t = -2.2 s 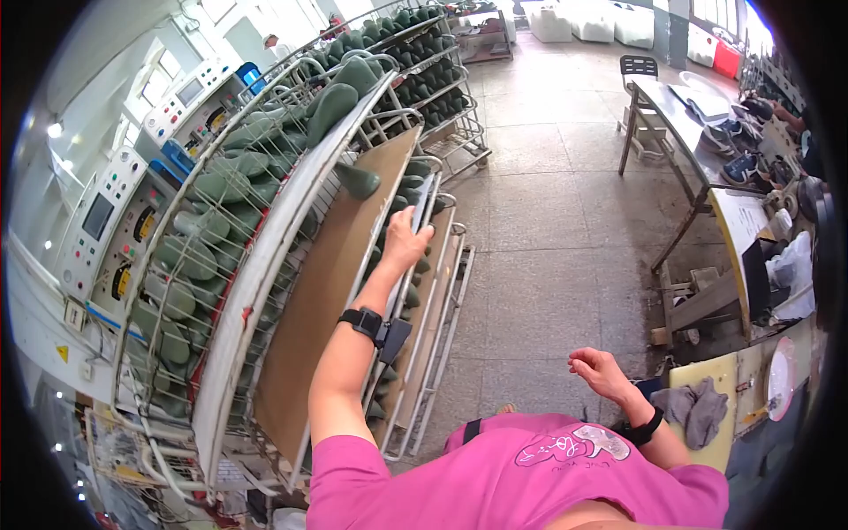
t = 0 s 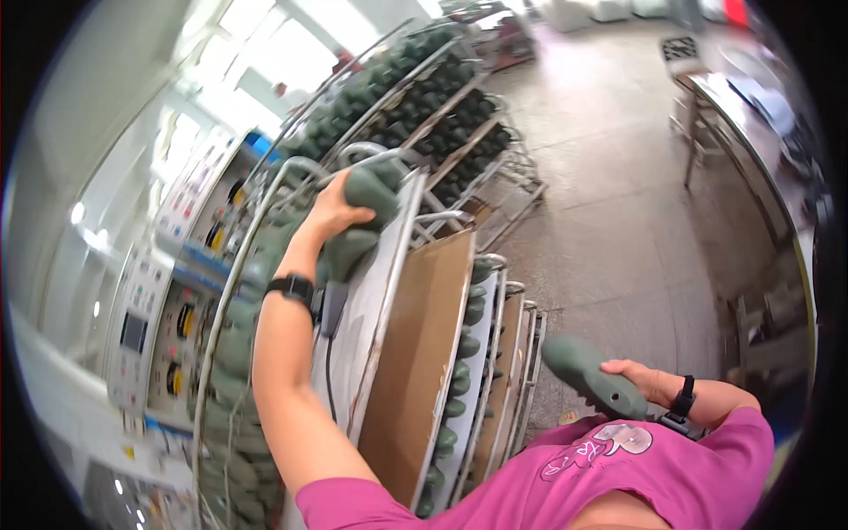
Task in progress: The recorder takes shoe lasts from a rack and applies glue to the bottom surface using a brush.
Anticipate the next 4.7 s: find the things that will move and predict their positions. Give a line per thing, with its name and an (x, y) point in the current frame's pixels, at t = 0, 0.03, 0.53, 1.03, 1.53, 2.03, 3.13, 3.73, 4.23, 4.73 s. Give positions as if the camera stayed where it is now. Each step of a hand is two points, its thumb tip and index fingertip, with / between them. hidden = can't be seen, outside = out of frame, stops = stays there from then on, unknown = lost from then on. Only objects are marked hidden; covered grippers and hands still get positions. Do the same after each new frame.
green shoe last: (594, 375) (599, 377) (620, 400) (674, 507) hidden hidden hidden hidden hidden hidden
green shoe last: (371, 195) (375, 189) (364, 178) (762, 365) hidden hidden hidden hidden hidden hidden
left hand: (370, 208)/(355, 164) (374, 208)/(359, 164) (360, 181)/(344, 148) (741, 362)/(789, 296) unknown
right hand: (609, 365)/(585, 381) (612, 365)/(590, 382) (636, 395)/(609, 396) (681, 497)/(663, 486) unknown

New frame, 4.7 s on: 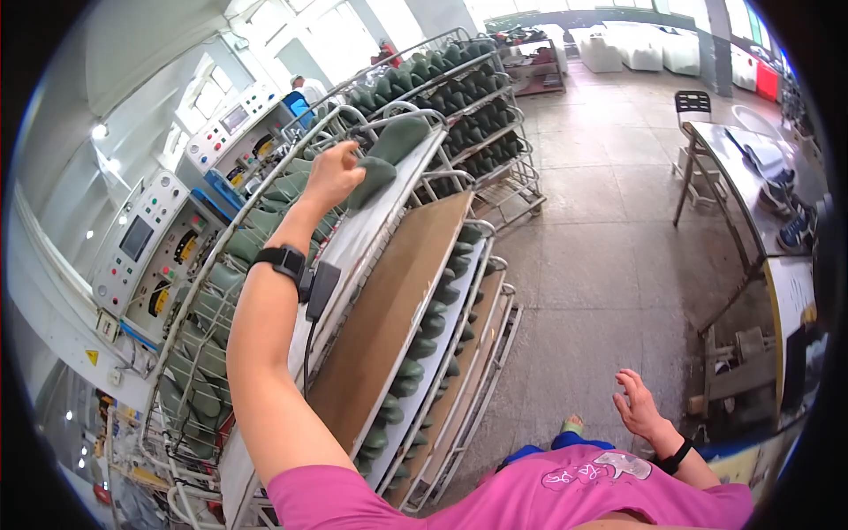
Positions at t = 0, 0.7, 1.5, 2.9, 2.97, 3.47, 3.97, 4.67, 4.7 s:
green shoe last: (371, 180) (380, 174) (509, 197) outside outside outside hidden hidden hidden
green shoe last: (400, 138) (400, 138) (409, 136) (682, 508) (673, 526) outside (717, 527) outside outside
left hand: (364, 169)/(358, 146) (388, 186)/(380, 168) (406, 125)/(395, 112) (693, 500)/(692, 496) (691, 520)/(685, 519) outside outside/(700, 522) outside/(695, 520) outside/(698, 529)
right hand: (617, 400)/(622, 377) (571, 326)/(573, 306) (527, 223)/(504, 211) outside outside outside unknown

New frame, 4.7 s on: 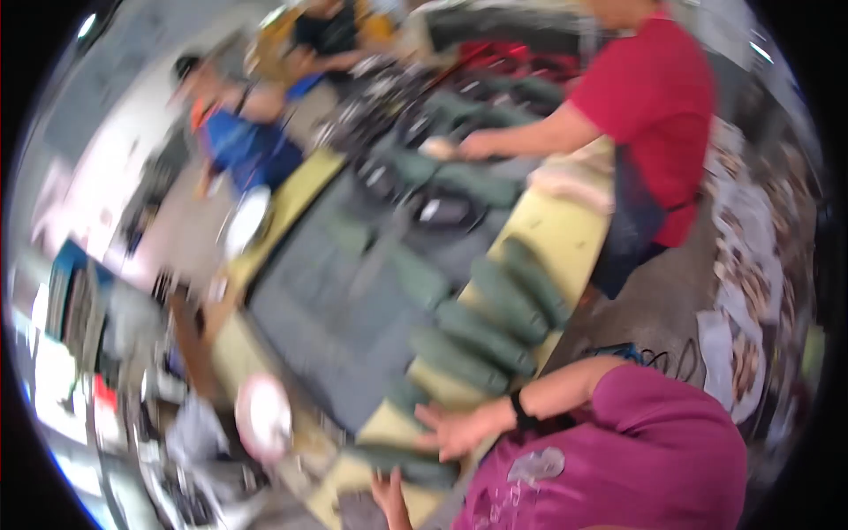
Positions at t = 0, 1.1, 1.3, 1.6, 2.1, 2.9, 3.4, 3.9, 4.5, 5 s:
green shoe last: (415, 400) (415, 400) (415, 400) (415, 400) (415, 400) (415, 400) (415, 400) (415, 400) (415, 400) (409, 421)
green shoe last: (403, 465) (387, 467) (385, 470) (374, 480) (384, 441) (318, 303) (317, 279) stops
yellow-handled glue brush: hidden (301, 430) (319, 408) (386, 388) (403, 364) (464, 359) (465, 360) (451, 358) (439, 359) (434, 349)
left hand: (398, 472)/(385, 462) (402, 447)/(372, 446) (394, 449)/(374, 446) (381, 463)/(369, 451) (387, 440)/(376, 415) (316, 298)/(300, 290) (346, 307)/(320, 291) (377, 392)/(360, 375) (384, 423)/(371, 412) (391, 400)/(384, 406)
right hand: (446, 462)/(418, 443) (326, 428)/(318, 428) (350, 417)/(340, 406) (404, 382)/(391, 378) (413, 373)/(410, 373) (480, 389)/(470, 385) (480, 389)/(471, 385) (457, 388)/(446, 376) (434, 379)/(427, 371) (430, 371)/(425, 359)

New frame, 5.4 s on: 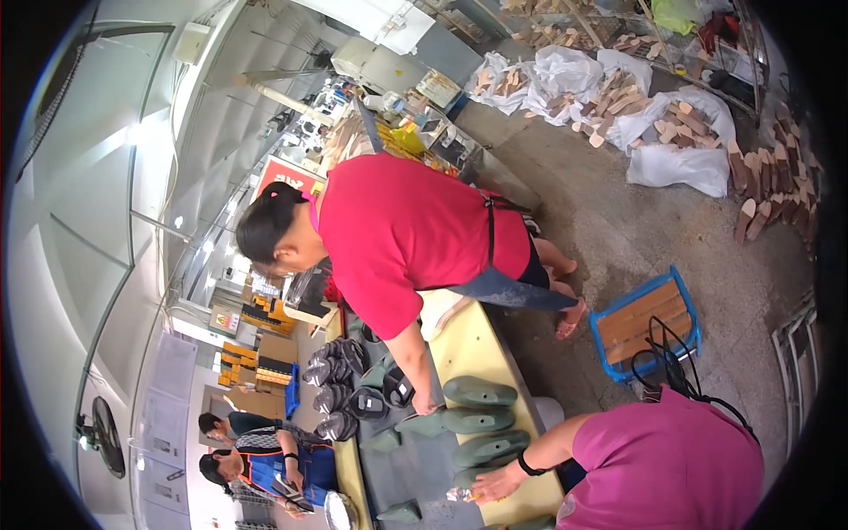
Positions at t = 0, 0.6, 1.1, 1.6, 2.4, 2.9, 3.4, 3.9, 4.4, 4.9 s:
yellow-handled glue brush: (469, 496) (492, 475) (466, 484) (530, 482) (654, 371) (669, 333) (685, 304) (677, 295) (678, 302) (673, 289)
left hand: (483, 514)/(492, 519) (502, 484)/(507, 490) outside (509, 525)/(504, 529) (610, 448)/(604, 449) (633, 410)/(629, 412) (647, 398)/(645, 402) (641, 432)/(639, 434) (644, 443)/(641, 446) (660, 470)/(655, 469)
right hand: (491, 499)/(482, 499) (512, 480)/(501, 479) (495, 504)/(486, 500) (541, 495)/(539, 489) (667, 386)/(663, 383) (681, 348)/(676, 345) (689, 322)/(686, 318) (684, 313)/(679, 306) (686, 321)/(680, 313) (670, 316)/(667, 305)

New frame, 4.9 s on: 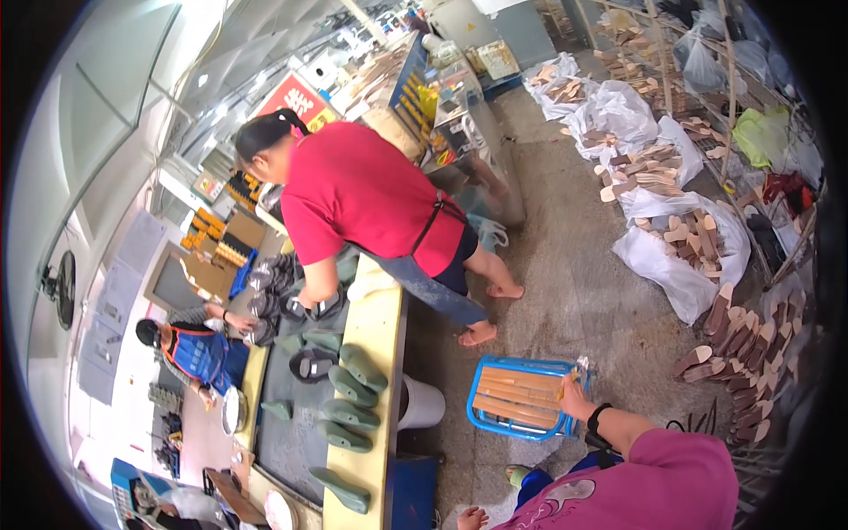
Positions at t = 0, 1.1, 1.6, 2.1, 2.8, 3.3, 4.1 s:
green shoe last: (341, 489) (341, 489) (341, 489) (341, 489) (341, 489) (355, 483) (305, 483)
yellow-handled glue brush: (576, 375) (509, 401) (486, 419) (513, 443) (423, 445) (346, 452) (326, 428)
blue-framed stool with wooden seat: (522, 397) (452, 412) (451, 421) (435, 448) (400, 460) stops
left hand: (480, 509)/(479, 506) (464, 516)/(465, 512) (483, 473)/(492, 471) (437, 480)/(437, 478) (363, 501)/(358, 499) (364, 478)/(353, 485) (327, 493)/(331, 475)
right hand: (559, 395)/(563, 385) (501, 415)/(508, 405) (476, 430)/(482, 422) (513, 457)/(515, 450) (438, 456)/(428, 452) (351, 455)/(345, 453) (329, 435)/(331, 434)

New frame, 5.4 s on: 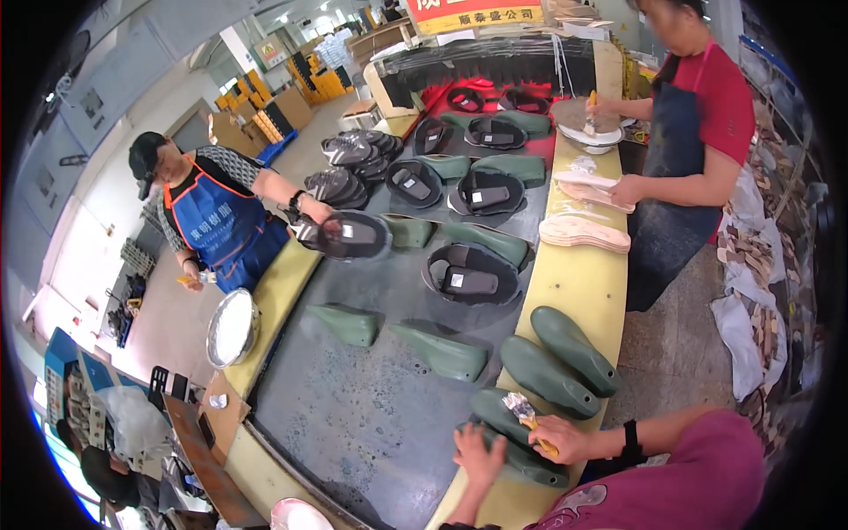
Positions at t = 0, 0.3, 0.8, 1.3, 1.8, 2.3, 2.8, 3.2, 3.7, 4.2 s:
green shoe last: (504, 413) (504, 413) (504, 413) (504, 413) (504, 413) (504, 413) (504, 413) (504, 413) (494, 455) (501, 499)
green shoe last: (517, 457) (509, 463) (486, 503) outside outside (381, 459) (328, 398) stops
yellow-handled glue brush: (531, 421) (521, 422) (502, 461) (498, 467) (487, 456) (504, 456) (529, 455) (512, 459) (493, 452) (524, 456)
left hand: (501, 435)/(477, 422) (526, 458)/(488, 441) (476, 487)/(447, 486) outside/(480, 514) (441, 523)/(428, 503) (394, 441)/(361, 433) (390, 421)/(363, 401) (412, 439)/(395, 428) (490, 462)/(469, 451) (489, 488)/(463, 478)
right hand: (537, 447)/(534, 439) (527, 442)/(522, 437) (513, 479)/(507, 477) (504, 467)/(502, 471) (499, 478)/(492, 468) (518, 474)/(509, 468) (538, 474)/(531, 467) (517, 480)/(510, 474) (491, 476)/(486, 465) (527, 471)/(524, 465)

